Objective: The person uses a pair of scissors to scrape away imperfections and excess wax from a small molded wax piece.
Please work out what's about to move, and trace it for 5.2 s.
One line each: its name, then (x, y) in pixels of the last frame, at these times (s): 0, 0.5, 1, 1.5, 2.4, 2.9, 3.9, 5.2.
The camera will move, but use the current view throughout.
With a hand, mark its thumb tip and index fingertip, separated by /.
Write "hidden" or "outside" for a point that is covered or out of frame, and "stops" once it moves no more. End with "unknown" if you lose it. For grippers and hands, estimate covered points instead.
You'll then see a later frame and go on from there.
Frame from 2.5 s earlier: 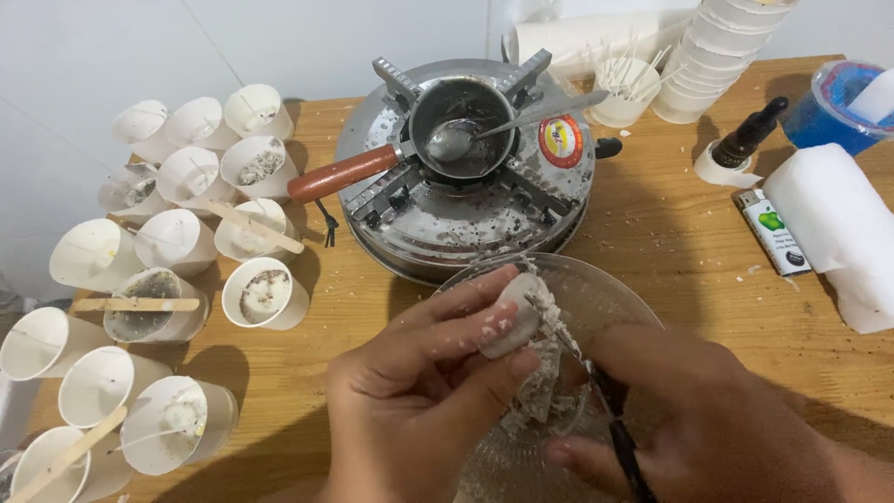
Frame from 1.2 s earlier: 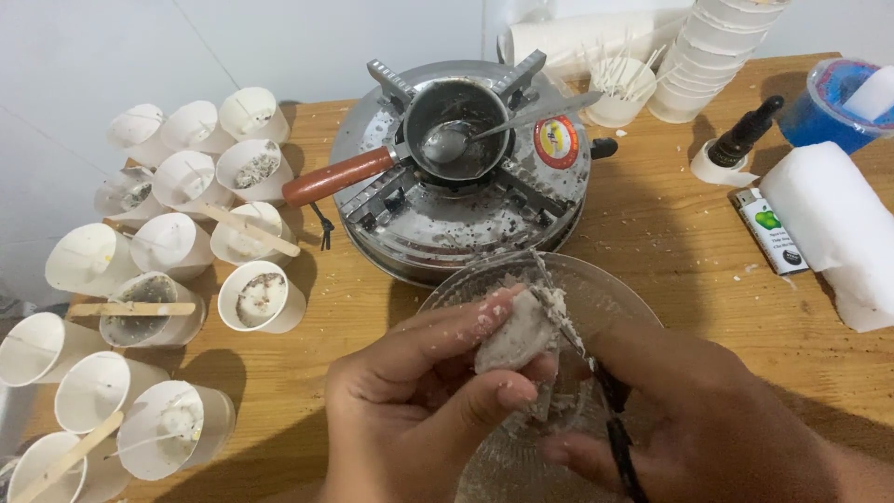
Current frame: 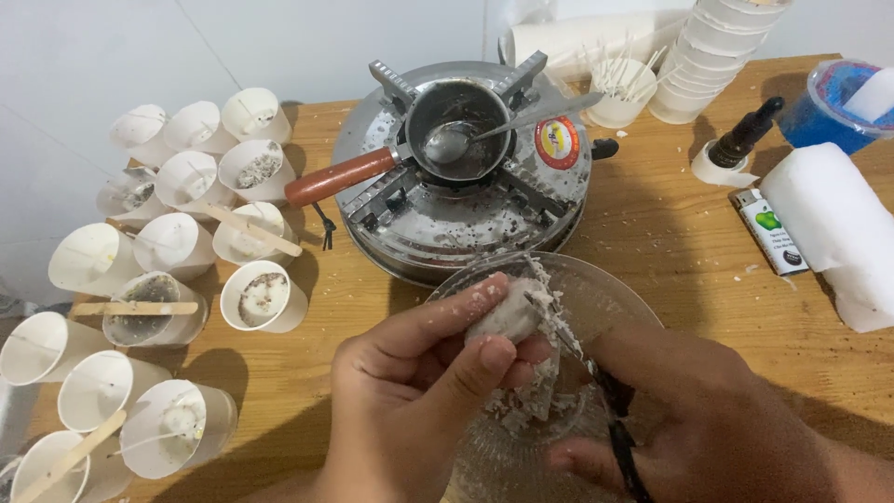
left hand: (502, 352)/(494, 292) (491, 337)/(488, 287) (480, 331)/(495, 283) (477, 326)/(499, 282) (478, 323)/(506, 281) (500, 354)/(489, 290) (508, 361)/(491, 299) (490, 351)/(500, 287)
right hand: (557, 459)/(589, 391) (556, 433)/(627, 406) (554, 442)/(633, 408) (558, 446)/(631, 415) (571, 451)/(626, 421) (557, 458)/(604, 408) (559, 438)/(616, 411) (556, 445)/(616, 405)

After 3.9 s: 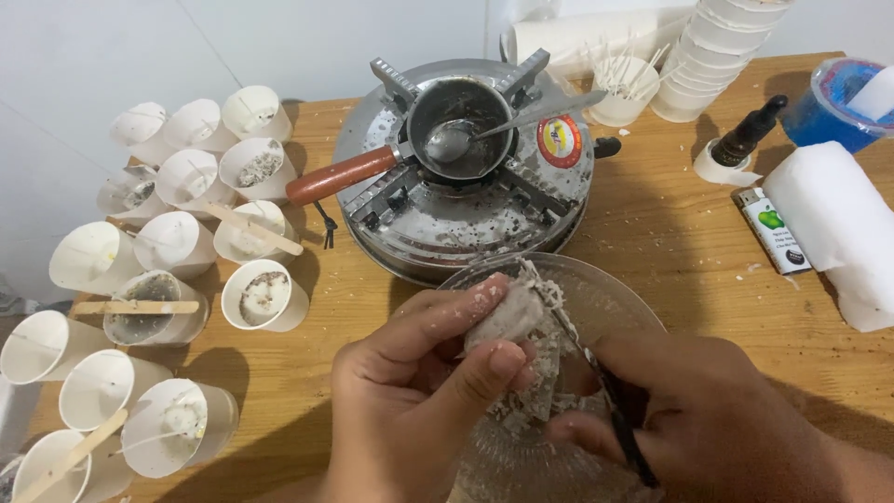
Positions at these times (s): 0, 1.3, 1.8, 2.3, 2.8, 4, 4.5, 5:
left hand: (511, 360)/(493, 298) (493, 350)/(503, 285) (492, 344)/(508, 288) (503, 356)/(514, 292) (495, 357)/(502, 289) (509, 364)/(504, 280) (511, 361)/(491, 265) (521, 376)/(493, 267)
right hand: (561, 437)/(617, 410) (558, 444)/(618, 404) (558, 458)/(610, 406) (561, 452)/(607, 402) (558, 445)/(626, 413) (555, 452)/(617, 413) (562, 441)/(548, 348) (548, 434)/(544, 331)

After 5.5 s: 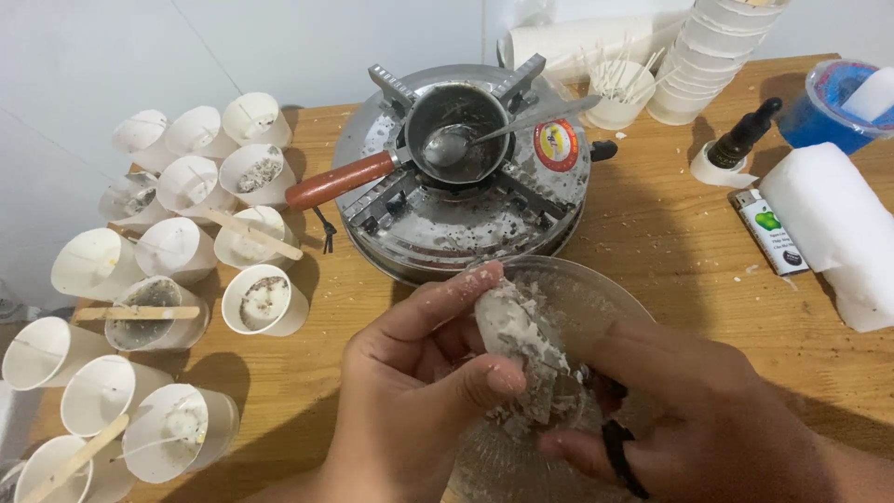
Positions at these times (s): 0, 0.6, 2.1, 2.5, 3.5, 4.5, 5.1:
left hand: (514, 373)/(492, 275) (530, 381)/(499, 270) (508, 357)/(508, 272) (517, 360)/(507, 271) (514, 356)/(512, 266) (492, 346)/(524, 274) (465, 322)/(525, 268)
right hand: (547, 443)/(563, 379) (559, 435)/(567, 376) (554, 446)/(547, 348) (555, 432)/(574, 382) (556, 435)/(577, 383) (560, 436)/(560, 363) (562, 419)/(582, 386)

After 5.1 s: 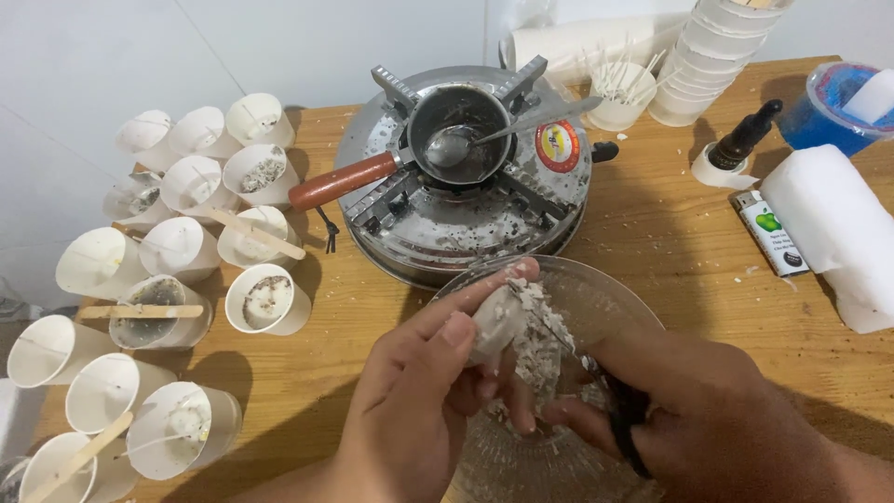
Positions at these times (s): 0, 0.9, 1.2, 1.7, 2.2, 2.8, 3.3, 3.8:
left hand: (467, 321)/(528, 268) (467, 319)/(546, 285) (466, 321)/(541, 279) (463, 321)/(533, 284) (469, 319)/(534, 282) (465, 312)/(526, 292) (478, 316)/(524, 280) (486, 321)/(519, 268)
right hand: (563, 419)/(583, 386) (562, 445)/(579, 374) (558, 429)/(602, 398) (564, 439)/(591, 391) (556, 448)/(602, 405) (563, 433)/(599, 397) (551, 435)/(585, 390) (569, 419)/(635, 408)

